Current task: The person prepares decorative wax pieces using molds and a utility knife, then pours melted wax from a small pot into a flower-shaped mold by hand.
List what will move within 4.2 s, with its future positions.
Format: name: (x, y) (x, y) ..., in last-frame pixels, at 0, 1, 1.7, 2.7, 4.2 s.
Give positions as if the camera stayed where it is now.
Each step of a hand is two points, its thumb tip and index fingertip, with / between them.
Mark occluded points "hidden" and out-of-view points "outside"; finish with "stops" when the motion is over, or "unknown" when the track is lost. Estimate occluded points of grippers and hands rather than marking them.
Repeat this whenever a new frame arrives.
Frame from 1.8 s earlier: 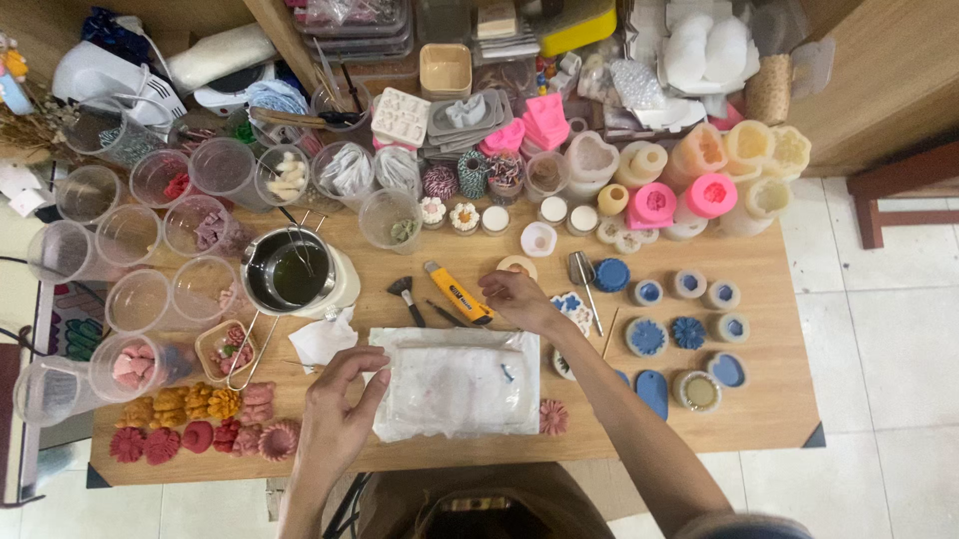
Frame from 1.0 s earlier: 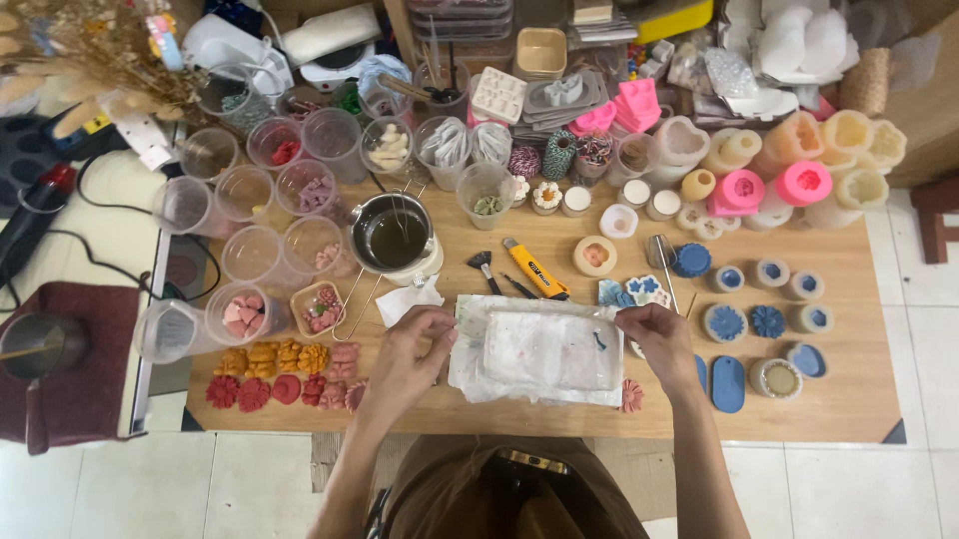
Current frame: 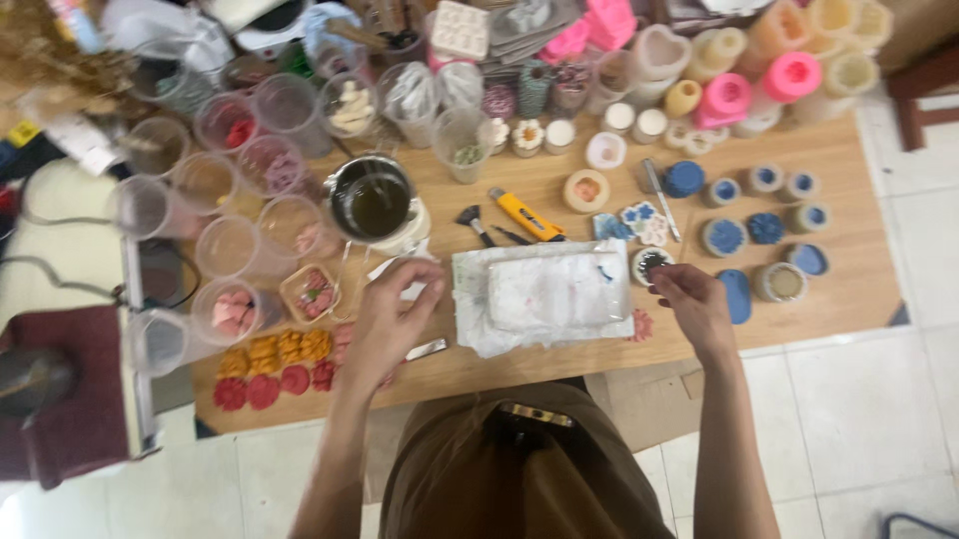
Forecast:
white silicone flower mold: (644, 223) (644, 223) (644, 223) (638, 216) (416, 368)
left hand: (439, 283)/(437, 273) (607, 262)/(601, 251) (681, 291)/(664, 282) (658, 319)/(639, 310) (363, 388)/(402, 334)
right hand: (660, 280)/(654, 275) (848, 254)/(846, 238) (729, 246)/(748, 201) (639, 240)/(659, 198) (537, 220)/(543, 199)

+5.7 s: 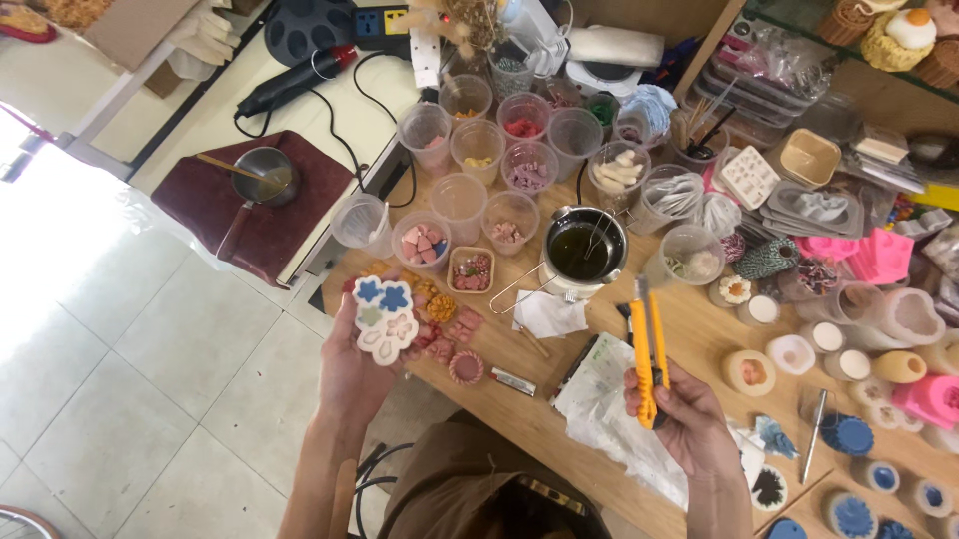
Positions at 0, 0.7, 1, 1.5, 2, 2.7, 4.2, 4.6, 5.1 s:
white silicone flower mold: (384, 317) (443, 330) (488, 307) (581, 289) (582, 275) (569, 261) (507, 259) (520, 283) (621, 316)
yellow utility knife: (647, 353) (659, 355) (666, 357) (646, 350) (652, 352) (611, 324) (610, 333) (580, 296) (682, 349)
small blue wax flower: (367, 289) (432, 301) (482, 277) (589, 258) (601, 255) (590, 244) (521, 240) (527, 259) (645, 297)
left hand: (347, 295)/(396, 277) (404, 301)/(463, 298) (459, 275)/(508, 279) (566, 255)/(610, 277) (569, 242)/(610, 271) (560, 233)/(580, 261) (494, 236)/(521, 259) (498, 265)/(523, 269) (591, 181)/(587, 112)
right hand: (657, 387)/(636, 363) (669, 407)/(657, 361) (668, 409)/(659, 369) (655, 387)/(643, 358) (677, 371)/(645, 356) (604, 334)/(631, 296) (602, 347)/(630, 308) (562, 293)/(552, 287) (655, 338)/(648, 332)

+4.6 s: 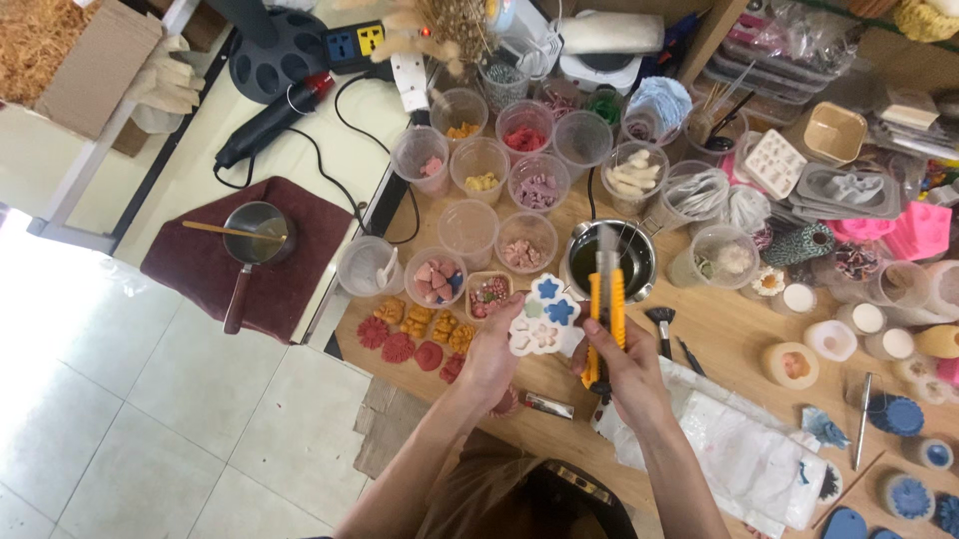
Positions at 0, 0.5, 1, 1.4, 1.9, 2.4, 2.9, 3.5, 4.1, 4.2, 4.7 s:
white silicone flower mold: (544, 316) (654, 336) (760, 459) outside outside outside (904, 522) (902, 536) outside outside (884, 531)
yellow utility knife: (605, 314) (724, 352) (825, 508) outside outside outside outside outside outside outside outside
clear plastic cup with blue wax scraps: (581, 142) (584, 141) (598, 105) (791, 395) (788, 471) (765, 349) stops
small blue wax flower: (547, 289) (677, 312) (788, 442) outside outside (946, 521) (933, 502) (933, 518) outside outside (917, 514)
left hand: (517, 299)/(543, 298) (596, 187)/(580, 113) (601, 147)/(593, 48) (729, 439)/(798, 298) (749, 520)/(799, 392) (749, 383)/(790, 300) (757, 432)/(757, 406) (717, 447)/(715, 439) (759, 434)/(747, 425) (767, 435)/(758, 425) (781, 358)/(788, 348)
right hand: (592, 324)/(579, 315) (695, 355)/(685, 349) (800, 498)/(787, 492) outside outside outside outside outside outside outside outside

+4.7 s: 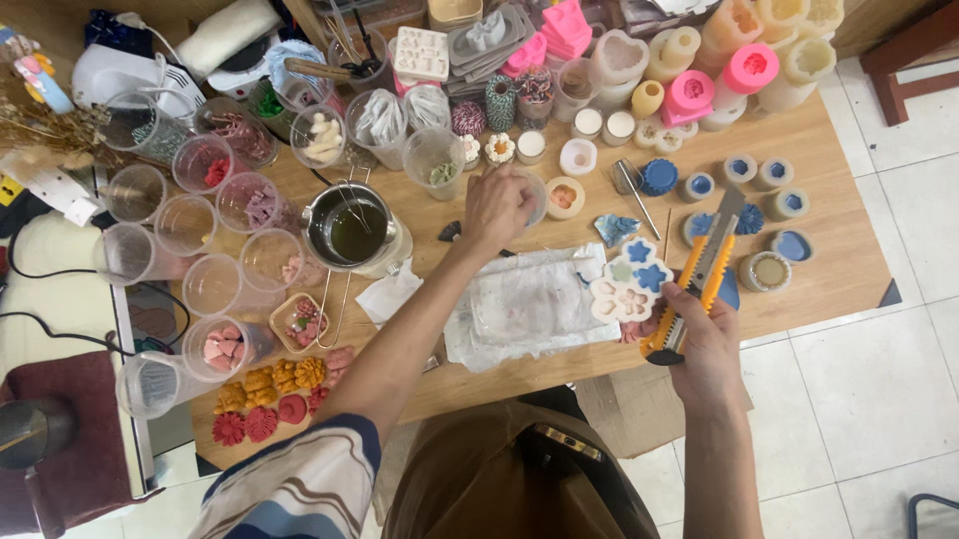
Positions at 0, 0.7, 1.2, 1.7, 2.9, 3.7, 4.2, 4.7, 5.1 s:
white silicone flower mold: (629, 280) (516, 243) (487, 212) (493, 209) stops
yellow utility knife: (695, 279) (560, 234) (566, 213) (559, 225) (555, 228) (543, 224) (544, 218) (559, 208) (558, 210)
small blue wax flower: (638, 252) (522, 215) (491, 187) (507, 189) (513, 190) stops
left hand: (529, 201)/(528, 190) (468, 223)/(518, 219) (453, 203)/(490, 203) (465, 192)/(495, 201) stops
right hand: (671, 287)/(666, 285) (552, 257)/(566, 240) (584, 235)/(576, 227) (576, 259)/(568, 218) (571, 263)/(564, 223) (559, 259)/(554, 222) (561, 250)/(558, 215) (571, 241)/(571, 205) (567, 240)/(567, 206)

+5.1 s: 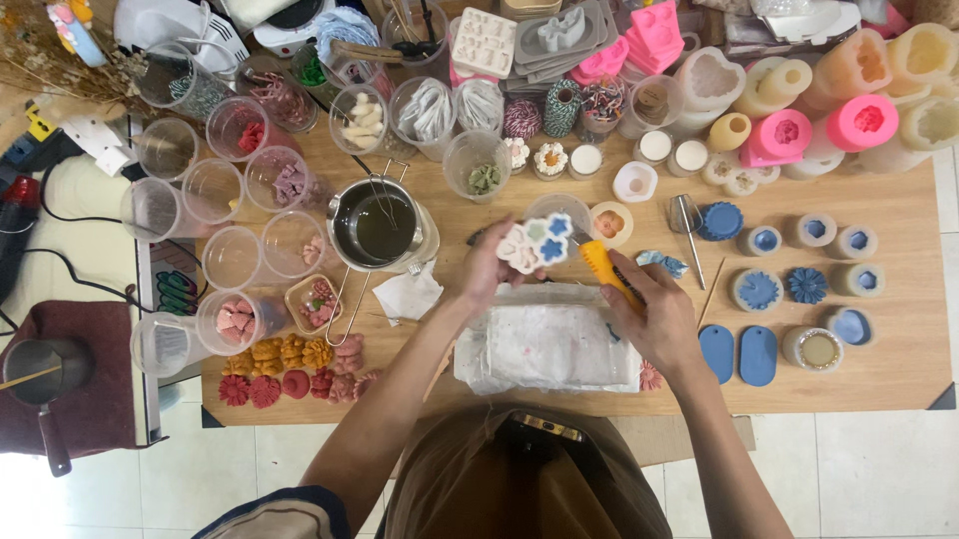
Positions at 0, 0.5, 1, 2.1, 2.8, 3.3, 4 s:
white silicone flower mold: (533, 243) (551, 226) (538, 217) (588, 315) (592, 299) (599, 310) (610, 305)
yellow utility knife: (602, 265) (618, 275) (657, 272) (608, 244) stops
small blue wax flower: (557, 226) (573, 209) (556, 198) (576, 285) (563, 278) (566, 298) (571, 308)
left hand: (506, 216)/(539, 233) (528, 200)/(556, 219) (509, 196)/(544, 208) (561, 269)/(569, 274) (547, 266)/(559, 277) (553, 278)/(561, 296) (554, 288)/(569, 299)
right hand: (605, 292)/(613, 253) (621, 298)/(628, 262) (658, 299)/(675, 276) (604, 276)/(589, 276) (585, 295)/(574, 282) (582, 318)/(580, 303) (600, 322)/(608, 293)

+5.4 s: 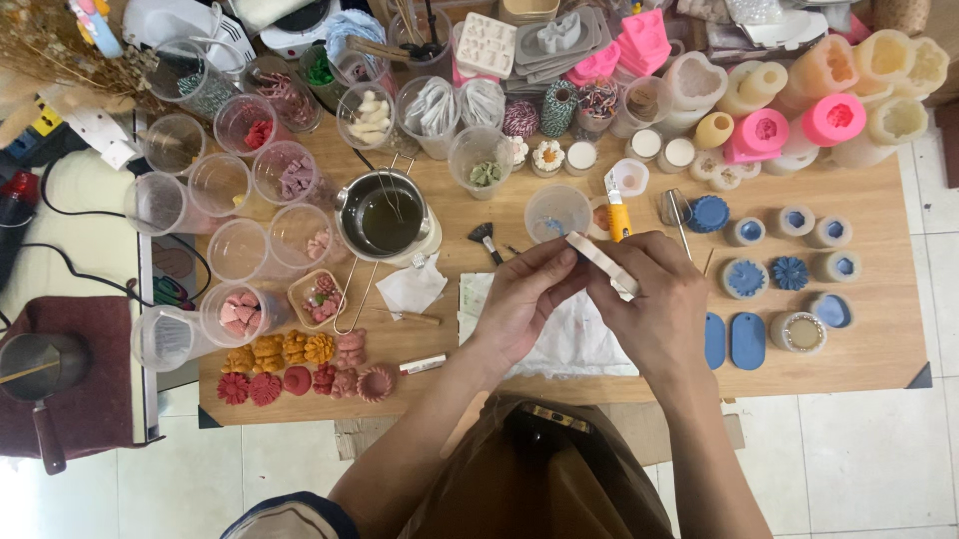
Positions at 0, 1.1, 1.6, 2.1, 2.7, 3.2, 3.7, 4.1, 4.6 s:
white silicone flower mold: (604, 265) (625, 263) (642, 254) (647, 273) (640, 274) (658, 302) (623, 324) (616, 305) (605, 268)
small blue wax flower: hidden (592, 250) (603, 240) (614, 264) (592, 258) (554, 314) hidden hidden hidden
left hand: (561, 253)/(579, 240) (600, 272)/(599, 224) (607, 265)/(587, 203) (617, 296)/(622, 239) (600, 277)/(603, 241) (556, 300)/(559, 302) (584, 287)/(590, 300) (576, 277)/(584, 296) (561, 264)/(572, 279)
right hand: (598, 273)/(601, 243) (616, 274)/(615, 245) (620, 258)/(630, 234) (639, 281)/(635, 268) (618, 286)/(616, 275) (649, 315)/(640, 300) (627, 338)/(620, 317) (616, 311)/(610, 290) (602, 289)/(591, 268)

